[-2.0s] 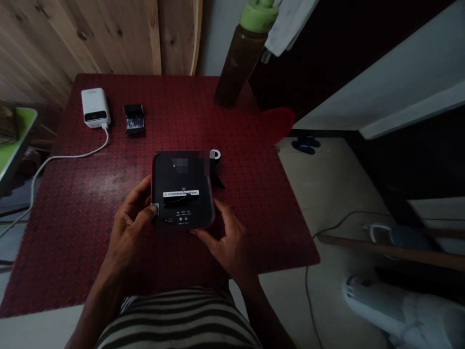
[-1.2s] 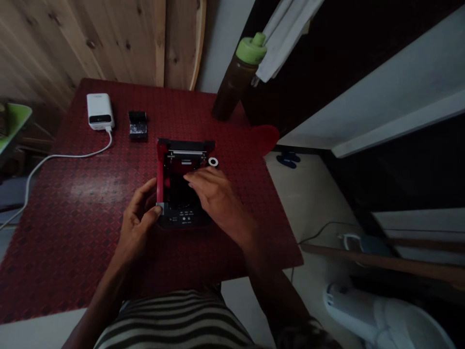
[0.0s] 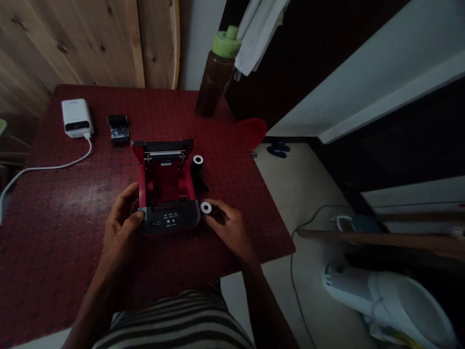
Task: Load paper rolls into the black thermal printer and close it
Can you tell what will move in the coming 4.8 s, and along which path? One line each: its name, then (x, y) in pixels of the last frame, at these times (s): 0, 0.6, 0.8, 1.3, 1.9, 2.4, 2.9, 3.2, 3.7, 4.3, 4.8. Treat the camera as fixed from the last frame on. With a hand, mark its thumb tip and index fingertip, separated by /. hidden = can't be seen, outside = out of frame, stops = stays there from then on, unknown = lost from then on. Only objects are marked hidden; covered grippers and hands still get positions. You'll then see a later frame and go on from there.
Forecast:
black paper roll with white ends: (206, 210) (199, 201) stops
black paper roll with white ends: (198, 163) (198, 163) (198, 163) (224, 161) (167, 190) (170, 188) (167, 194) (165, 196) hidden hidden hidden
left hand: (145, 208)/(140, 184) (145, 208)/(140, 185) (145, 207)/(140, 185) (146, 208)/(140, 185) (145, 210)/(142, 187) (146, 210)/(142, 187) (146, 212)/(143, 187) (130, 162)/(125, 142) (153, 188)/(137, 167) (156, 198)/(148, 177) (147, 208)/(144, 183)
right hand: (206, 216)/(200, 205) (230, 194)/(220, 190) (209, 174)/(204, 158) (216, 170)/(215, 157) (175, 193)/(166, 196) (170, 186)/(165, 189) (172, 198)/(158, 208) (172, 206)/(170, 216) (180, 208)/(169, 208) (177, 215)/(166, 207) (186, 231)/(197, 203)

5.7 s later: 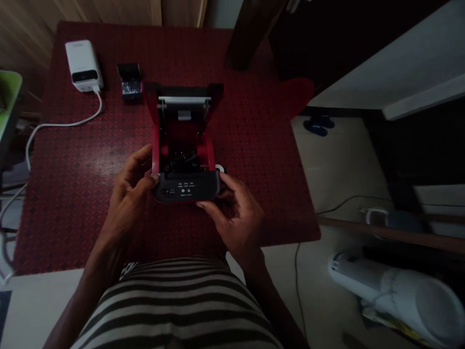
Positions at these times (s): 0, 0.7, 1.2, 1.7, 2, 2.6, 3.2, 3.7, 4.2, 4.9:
black paper roll with white ends: (219, 170) (219, 170) (219, 170) (219, 170) (219, 170) (222, 172) (187, 160) (171, 157) (176, 160) (175, 156)
black paper roll with white ends: (183, 156) (181, 156) (178, 152) (238, 116) (220, 125) (216, 126) stops
left hand: (160, 175)/(158, 146) (159, 176)/(155, 149) (158, 176)/(155, 150) (157, 174)/(152, 148) (158, 173)/(153, 147) (157, 173)/(153, 148) (159, 175)/(155, 150) (157, 176)/(155, 151) (157, 176)/(155, 151) (136, 125)/(137, 107)
right hand: (199, 197)/(213, 173) (180, 156)/(171, 161) (182, 157)/(175, 154) (228, 118)/(238, 114) (207, 131)/(216, 125) (220, 180)/(210, 169) (204, 167)/(193, 159) (189, 158)/(177, 161) (189, 152)/(175, 160) (186, 162)/(180, 173)

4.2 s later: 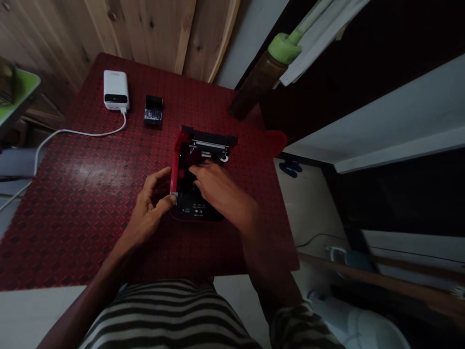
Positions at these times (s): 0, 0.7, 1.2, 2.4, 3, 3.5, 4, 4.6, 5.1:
black paper roll with white ends: (192, 181) (197, 180) hidden hidden hidden (195, 179) (194, 178) (193, 175) (241, 195)
left hand: (177, 193)/(174, 170) (174, 150)/(171, 135) (185, 177)/(173, 152) (174, 194)/(174, 170) (176, 194)/(174, 171) (173, 194)/(173, 171) (177, 192)/(173, 169) (177, 194)/(171, 169) (175, 192)/(169, 166)
right hand: (202, 176)/(186, 180) (205, 186)/(197, 194) (210, 198)/(200, 201) (202, 218)/(217, 198) (204, 218)/(217, 198) (206, 220)/(219, 196) (200, 178)/(188, 182) (197, 178)/(189, 175) (234, 200)/(236, 188)

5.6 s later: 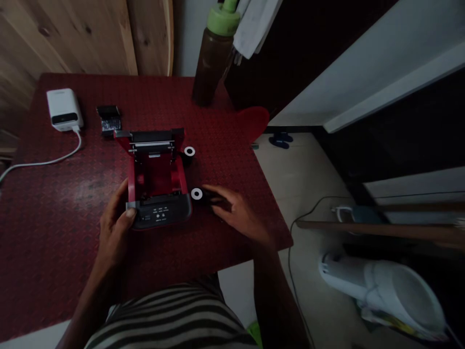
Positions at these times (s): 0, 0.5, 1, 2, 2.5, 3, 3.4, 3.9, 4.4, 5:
black paper roll with white ends: (189, 154) (190, 154) (220, 148) (158, 181) (145, 188) (147, 187) (153, 188) hidden hidden hidden
left hand: (134, 205)/(130, 180) (135, 205)/(132, 180) (135, 205)/(131, 180) (136, 207)/(133, 182) (136, 207)/(133, 182) (115, 199)/(117, 174) (117, 123)/(126, 147) (135, 182)/(130, 164) (140, 189)/(135, 172) (135, 205)/(131, 182)
right hand: (213, 206)/(199, 187) (184, 163)/(185, 155) (208, 160)/(214, 145) (166, 183)/(153, 184) (161, 187)/(136, 192) (160, 197)/(153, 200) (159, 191)/(158, 198) (159, 208)/(150, 207) (166, 205)/(164, 187) (181, 223)/(193, 194)

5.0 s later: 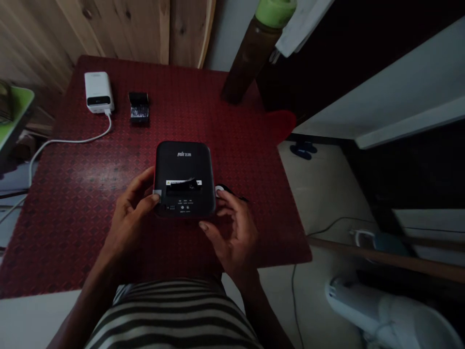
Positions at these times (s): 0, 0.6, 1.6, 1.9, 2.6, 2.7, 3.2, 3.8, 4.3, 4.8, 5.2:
black paper roll with white ends: (219, 191) (219, 191) (219, 191) (219, 191) (219, 191) (219, 191) (220, 193) (229, 179) (175, 172) (178, 178) (178, 175)
black paper roll with white ends: hidden hidden (183, 173) (178, 172) (219, 147) stops
right hand: (204, 218)/(221, 191) (198, 215)/(211, 192) (182, 172)/(174, 175) (181, 176)/(178, 174) (210, 151)/(215, 147) (210, 153)/(213, 148) (229, 197)/(221, 187) (222, 188)/(215, 169) (183, 176)/(173, 176) (182, 177)/(168, 182) (179, 185)/(179, 200)

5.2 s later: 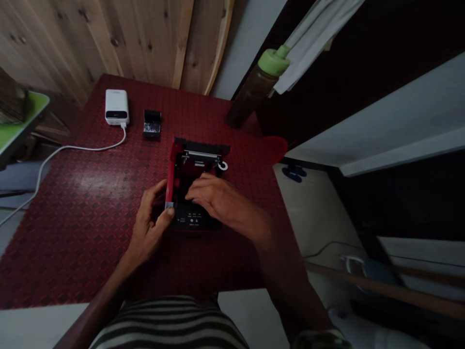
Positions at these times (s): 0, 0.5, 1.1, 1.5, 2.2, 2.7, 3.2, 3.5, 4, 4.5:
left hand: (171, 205)/(168, 181) (169, 174)/(162, 151) (176, 188)/(165, 165) (177, 193)/(172, 170) (172, 204)/(167, 182) (170, 202)/(167, 182) (171, 203)/(167, 184) (171, 203)/(165, 184) (168, 199)/(167, 183) (173, 200)/(168, 183)
right hand: (189, 199)/(188, 212) (200, 194)/(191, 199) (204, 207)/(195, 209) (202, 210)/(195, 213) (190, 225)/(204, 206) (192, 227)/(208, 202) (190, 226)/(207, 202) (188, 224)/(204, 203) (228, 198)/(213, 187) (187, 187)/(180, 188)

